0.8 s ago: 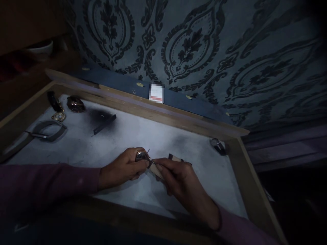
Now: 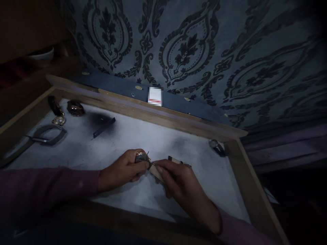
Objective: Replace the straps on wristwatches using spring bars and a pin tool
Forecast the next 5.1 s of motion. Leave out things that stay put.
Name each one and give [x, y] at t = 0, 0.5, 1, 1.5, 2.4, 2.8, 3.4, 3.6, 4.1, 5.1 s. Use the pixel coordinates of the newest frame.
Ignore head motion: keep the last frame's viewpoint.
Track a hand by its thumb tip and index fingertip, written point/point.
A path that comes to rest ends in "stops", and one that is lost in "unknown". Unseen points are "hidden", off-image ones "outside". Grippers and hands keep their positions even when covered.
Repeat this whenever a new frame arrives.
round metal watch case: [142, 158] [142, 156] [142, 156] [142, 156] [142, 156] [143, 157] [139, 156] [137, 149] [137, 158] [134, 162]
leather watch strap with beige underside: [156, 173] [156, 172] [157, 172] [158, 170] [159, 168] [159, 168] [166, 164] [163, 163] [158, 164] [155, 166]
thin metal pin tool: [154, 164] [154, 163] [155, 164] [158, 162] [159, 156] [160, 156] [171, 153] [166, 153] [161, 153] [159, 154]
left hand: [153, 164]/[145, 167] [154, 162]/[146, 167] [154, 162]/[145, 166] [153, 161]/[146, 167] [154, 161]/[146, 166] [153, 165]/[146, 169] [148, 163]/[147, 165] [146, 157]/[145, 159] [145, 164]/[141, 169] [137, 206]/[133, 206]
right hand: [158, 167]/[147, 169] [159, 166]/[148, 169] [159, 166]/[150, 171] [160, 163]/[152, 165] [164, 164]/[149, 161] [164, 163]/[148, 162] [171, 160]/[156, 158] [170, 159]/[155, 157] [166, 161]/[154, 155] [164, 163]/[151, 158]

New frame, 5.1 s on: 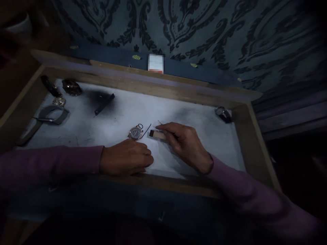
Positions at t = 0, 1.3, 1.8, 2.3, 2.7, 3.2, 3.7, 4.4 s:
leather watch strap with beige underside: [158, 135] [164, 129] [163, 130] [163, 129] [161, 133] [163, 128] [165, 122] [162, 126]
thin metal pin tool: [161, 124] [178, 126] [178, 127] [177, 127] hidden hidden hidden hidden
left hand: [144, 168]/[140, 168] [147, 167]/[145, 169] [149, 166]/[146, 167] [152, 163]/[152, 164] [147, 158]/[149, 163] [153, 146]/[151, 151] [158, 132]/[151, 127] [155, 127]/[149, 122]
right hand: [167, 131]/[154, 129] [171, 124]/[160, 124] [170, 124]/[159, 124] [170, 124]/[160, 124] [168, 128]/[156, 127] [165, 123]/[158, 125] [166, 119]/[163, 126] [160, 123]/[161, 130]

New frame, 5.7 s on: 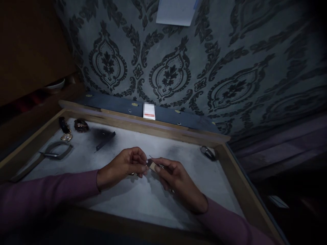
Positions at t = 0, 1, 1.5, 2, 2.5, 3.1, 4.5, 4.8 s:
round metal watch case: [132, 174] hidden hidden hidden hidden hidden [138, 159] [141, 161]
thin metal pin tool: [158, 164] [152, 158] stops
left hand: [152, 169]/[145, 162] [149, 170]/[145, 164] [151, 171]/[147, 165] [150, 172]/[147, 165] [151, 174]/[148, 166] [149, 170]/[147, 163] [144, 158]/[139, 165] [147, 159]/[142, 165]
right hand: [152, 165]/[145, 161] [148, 164]/[144, 167] [148, 164]/[145, 168] [149, 165]/[145, 167] [148, 168]/[145, 171] [150, 162]/[150, 166] stops

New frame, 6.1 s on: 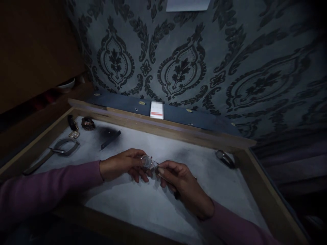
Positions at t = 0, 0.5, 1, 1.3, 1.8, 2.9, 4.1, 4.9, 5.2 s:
left hand: [153, 161]/[150, 165] [151, 155]/[149, 163] [153, 160]/[149, 164] [154, 163]/[151, 163] [154, 162]/[145, 165] [154, 165]/[150, 171] [150, 171]/[149, 172] stops

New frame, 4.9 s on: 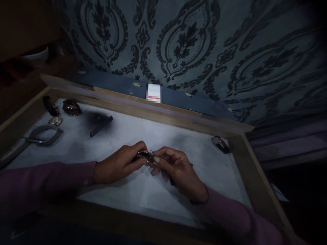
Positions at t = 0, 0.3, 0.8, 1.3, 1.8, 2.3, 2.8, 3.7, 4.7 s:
round metal watch case: [145, 156] [145, 156] [144, 156] [145, 155] [154, 147] [165, 143] [159, 141] [153, 149] [151, 146]
leather watch strap with beige underside: [156, 163] [156, 163] [157, 162] [157, 161] [170, 158] [185, 156] [188, 158] [181, 162] [176, 162]
left hand: [147, 160]/[145, 161] [148, 160]/[145, 161] [148, 160]/[145, 162] [148, 161]/[146, 161] [160, 154]/[154, 154] [172, 150]/[165, 150] [168, 146]/[163, 146] [169, 157]/[164, 159] [169, 155]/[163, 159]
right hand: [151, 156]/[152, 160] [151, 156]/[151, 159] [152, 156]/[150, 156] [154, 154]/[153, 156] [166, 149]/[165, 149] [180, 144]/[176, 144] [184, 142]/[180, 145] [176, 148]/[172, 152] [171, 150]/[166, 151]

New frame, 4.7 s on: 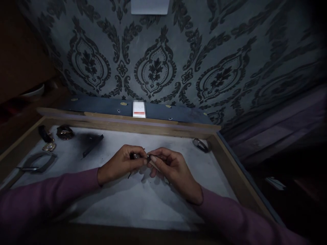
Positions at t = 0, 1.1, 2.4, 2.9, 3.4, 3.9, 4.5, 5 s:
round metal watch case: [135, 156] [137, 157] [138, 158] [138, 159] [139, 159] [141, 161] [137, 163] [137, 162]
leather watch strap with beige underside: [155, 165] [159, 164] [156, 166] [155, 167] [154, 166] [151, 168] [148, 169] [148, 168]
thin metal pin tool: hidden [153, 150] [151, 152] [151, 153] [151, 153] [150, 156] [148, 159] [148, 158]
left hand: [150, 160]/[147, 165] [147, 160]/[148, 162] [146, 163]/[142, 166] [145, 164]/[142, 167] [145, 164]/[141, 168] [144, 164]/[141, 170] [146, 163]/[143, 168] [147, 168]/[143, 170]
right hand: [149, 156]/[148, 158] [152, 153]/[154, 158] [148, 156]/[151, 161] [147, 157]/[150, 162] [147, 159]/[150, 163] [145, 162]/[148, 169] [141, 167]/[146, 173] [143, 165]/[147, 171]

